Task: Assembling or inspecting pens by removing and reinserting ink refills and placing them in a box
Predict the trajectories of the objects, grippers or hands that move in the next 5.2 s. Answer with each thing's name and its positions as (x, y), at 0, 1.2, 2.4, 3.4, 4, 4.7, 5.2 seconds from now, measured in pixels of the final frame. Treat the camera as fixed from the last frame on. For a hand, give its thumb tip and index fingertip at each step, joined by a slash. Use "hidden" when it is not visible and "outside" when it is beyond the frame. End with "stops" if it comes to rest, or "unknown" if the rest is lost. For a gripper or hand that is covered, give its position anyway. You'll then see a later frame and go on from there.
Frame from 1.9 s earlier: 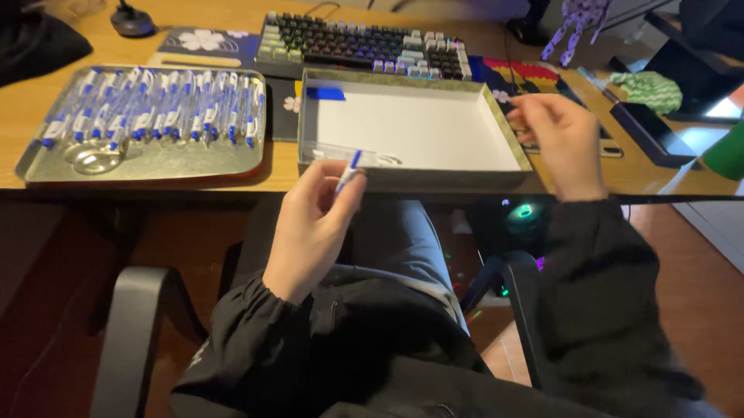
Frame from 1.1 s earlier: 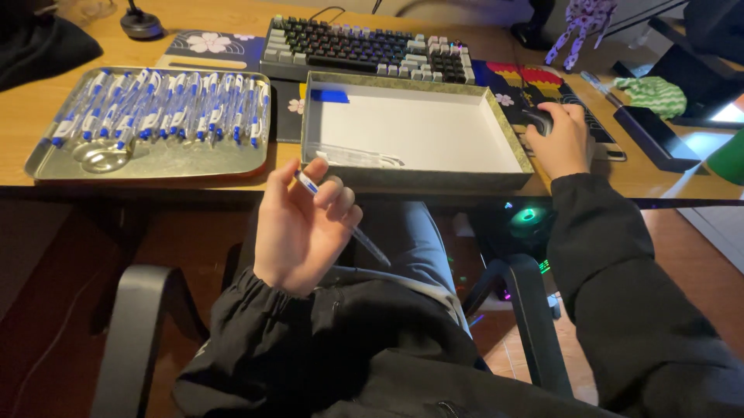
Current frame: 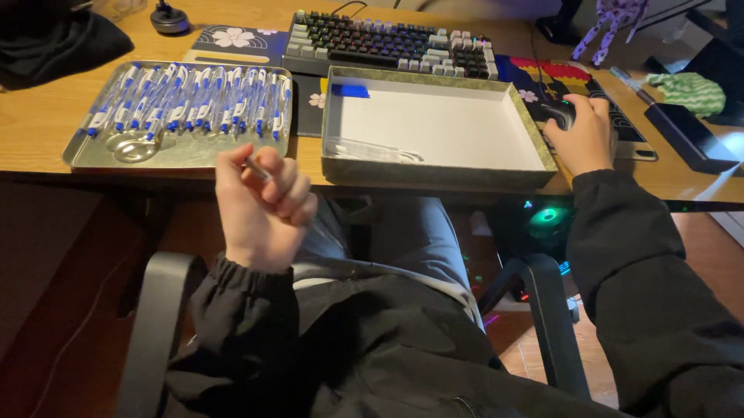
blue and white click pen: (260, 173) (163, 134) (210, 140) (237, 170) (130, 132) (143, 86) (131, 93)
black computer mouse: (567, 121) (568, 123) (570, 122) (587, 123) stops
left hand: (251, 143)/(265, 175) (136, 111)/(153, 105) (195, 113)/(210, 112) (230, 130)/(215, 101) (102, 104)/(120, 119) (143, 94)/(142, 114) (375, 152)/(357, 164)
right hand: (552, 121)/(565, 100) (551, 125)/(567, 100) (555, 124)/(571, 102) (572, 122)/(587, 109) stops

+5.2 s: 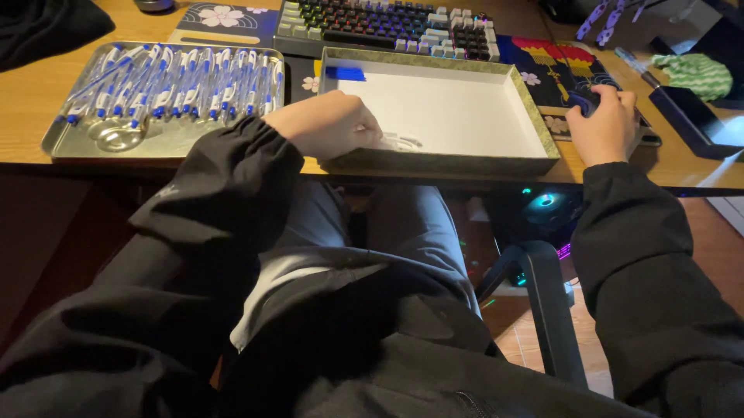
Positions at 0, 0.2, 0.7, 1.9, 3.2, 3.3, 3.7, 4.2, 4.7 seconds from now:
thin blue ink refill: hidden hidden hidden (494, 131) (519, 121) (508, 138) (497, 147) (454, 189) (466, 182)
clear pen barrel with white clip: hidden hidden hidden hidden (352, 86) (379, 117) (369, 138) (379, 153) (402, 174)
blue pen plunger: hidden hidden hidden hidden hidden hidden (321, 151) (350, 130) (382, 138)
left hand: (372, 136)/(354, 150) (372, 147)/(372, 147) (374, 149)/(378, 147) (390, 164)/(385, 161) (344, 136)/(342, 92) (367, 168)/(365, 137) (368, 143)/(369, 125) (383, 152)/(389, 144) (403, 170)/(405, 159)
right hand: (578, 108)/(593, 94) (576, 109)/(591, 94) (494, 110)/(493, 113) (489, 129)/(492, 141) (503, 126)/(486, 144) (486, 136)/(472, 145) (473, 144)/(460, 141) (423, 178)/(401, 167) (432, 169)/(408, 171)

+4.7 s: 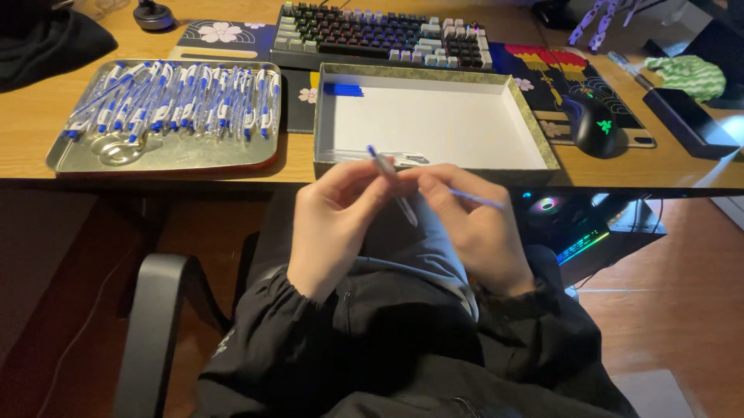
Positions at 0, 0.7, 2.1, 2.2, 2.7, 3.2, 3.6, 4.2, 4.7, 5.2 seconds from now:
thin blue ink refill: (456, 193) (486, 149) hidden hidden (415, 168) (437, 117) (443, 101) (450, 81) (438, 74) (457, 78)
clear pen barrel with white clip: (393, 186) (395, 200) (389, 184) (392, 188) (367, 180) (394, 118) (400, 40) (408, 87) (367, 149) (367, 149)
thin blue ink refill: hidden hidden hidden hidden hidden (383, 150) (381, 143) (360, 132) (372, 147) (369, 140)
blue pen plunger: (372, 151) (393, 160) (371, 68) (342, 113) (342, 102) stops
left hand: (393, 182)/(396, 171) (403, 196)/(397, 189) (389, 197)/(388, 186) (390, 203)/(392, 195) (346, 163)/(333, 136) (371, 179)/(382, 178) (371, 188)/(384, 188) (354, 179)/(365, 182) (365, 185)/(374, 187) (360, 186)/(370, 189)
right hand: (422, 180)/(400, 182) (459, 170)/(437, 156) (358, 74)/(364, 69) (371, 58)/(366, 62) (382, 190)/(368, 173) (385, 107)/(387, 131) outside/(440, 27) (423, 107)/(426, 76) (379, 101)/(366, 100) (473, 74)/(474, 79)

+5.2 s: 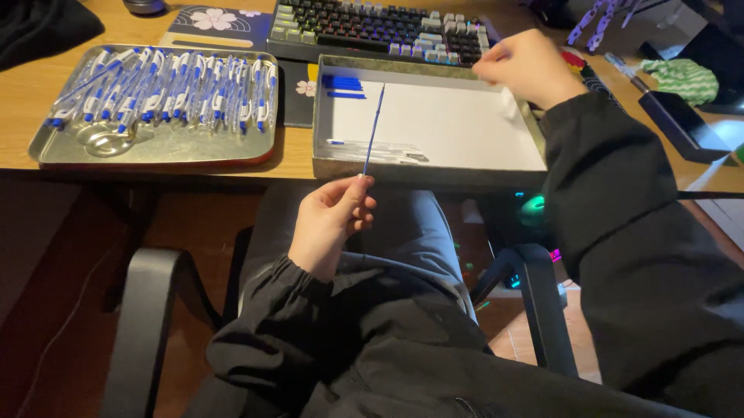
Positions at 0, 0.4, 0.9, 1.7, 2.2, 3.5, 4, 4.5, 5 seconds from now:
thin blue ink refill: (468, 73) (481, 76) (494, 80) (486, 106) (481, 108) (398, 115) (470, 120) (577, 127) (535, 159)
thin blue ink refill: (373, 134) (383, 133) (471, 108) (498, 156) stops
clear pen barrel with white clip: hidden hidden hidden hidden hidden hidden hidden (222, 89) (484, 159)
left hand: (364, 181)/(373, 184) (371, 181)/(381, 184) (358, 176)/(376, 177) (358, 177)/(374, 181) (366, 163)/(376, 153) (387, 171)/(379, 162) (271, 107)/(269, 108) (208, 111)/(200, 115) (412, 190)/(413, 185)
right hand: (479, 70)/(480, 75) (445, 81)/(437, 106) (462, 98)/(451, 91) (499, 116)/(495, 122) (494, 119)/(497, 129) (398, 124)/(385, 133) (479, 100)/(434, 91) (538, 146)/(512, 128) (498, 134)/(480, 144)

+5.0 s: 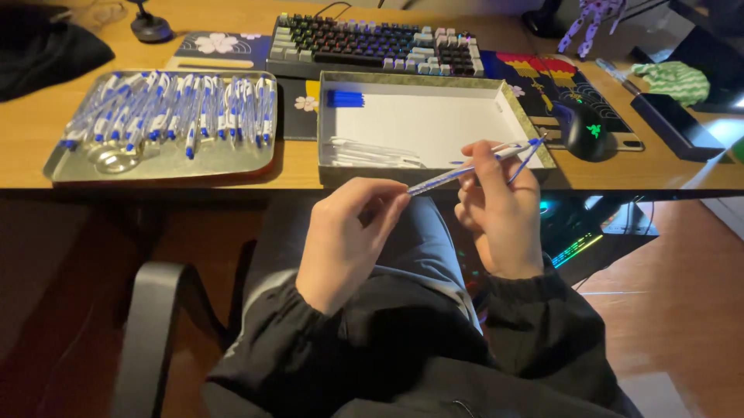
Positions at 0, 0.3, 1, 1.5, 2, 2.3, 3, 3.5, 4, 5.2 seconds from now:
thin blue ink refill: (520, 167) (424, 188) (434, 178) (418, 193) (440, 176) (468, 156) (511, 190) (557, 135) hidden (379, 121)
clear pen barrel with white clip: (471, 168) (418, 193) (368, 174) (373, 193) (383, 195) (393, 206) (418, 210) (431, 225) (415, 206) (335, 174)
blue pen plunger: (534, 143) (440, 158) (369, 147) (332, 145) (362, 153) (396, 162) (438, 190) (481, 118) (387, 127) (348, 111)
left hand: (403, 200)/(404, 196) (411, 202)/(421, 193) (364, 181)/(373, 177) (359, 173)/(359, 167) (383, 187)/(384, 177) (400, 201)/(393, 189) (425, 227)/(418, 219) (432, 236)/(431, 236) (414, 225)/(416, 220) (339, 174)/(324, 153)
right hand: (483, 144)/(467, 154) (401, 197)/(389, 187) (422, 176)/(408, 178) (402, 189)/(386, 183) (430, 170)/(411, 172) (448, 166)/(425, 162) (434, 180)/(436, 171) (486, 107)/(485, 99) (383, 139)/(379, 134) (356, 143)/(360, 164)

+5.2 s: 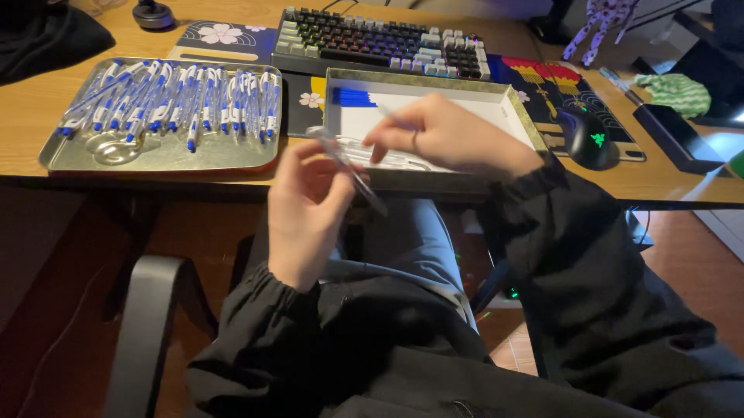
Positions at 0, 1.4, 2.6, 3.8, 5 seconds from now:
thin blue ink refill: (393, 118) hidden (388, 128) (501, 69) hidden
clear pen barrel with white clip: (349, 171) (460, 56) (373, 151) stops
thin blue ink refill: hidden (409, 160) (359, 138) (383, 152) (407, 158)
left hand: (351, 171)/(337, 149) (402, 209)/(422, 200) (372, 187)/(386, 180) (384, 200)/(400, 193) (396, 209)/(411, 195)
right hand: (369, 140)/(372, 161) (506, 6)/(524, 24) (373, 145)/(372, 146) (497, 97)/(507, 102) (408, 139)/(398, 140)

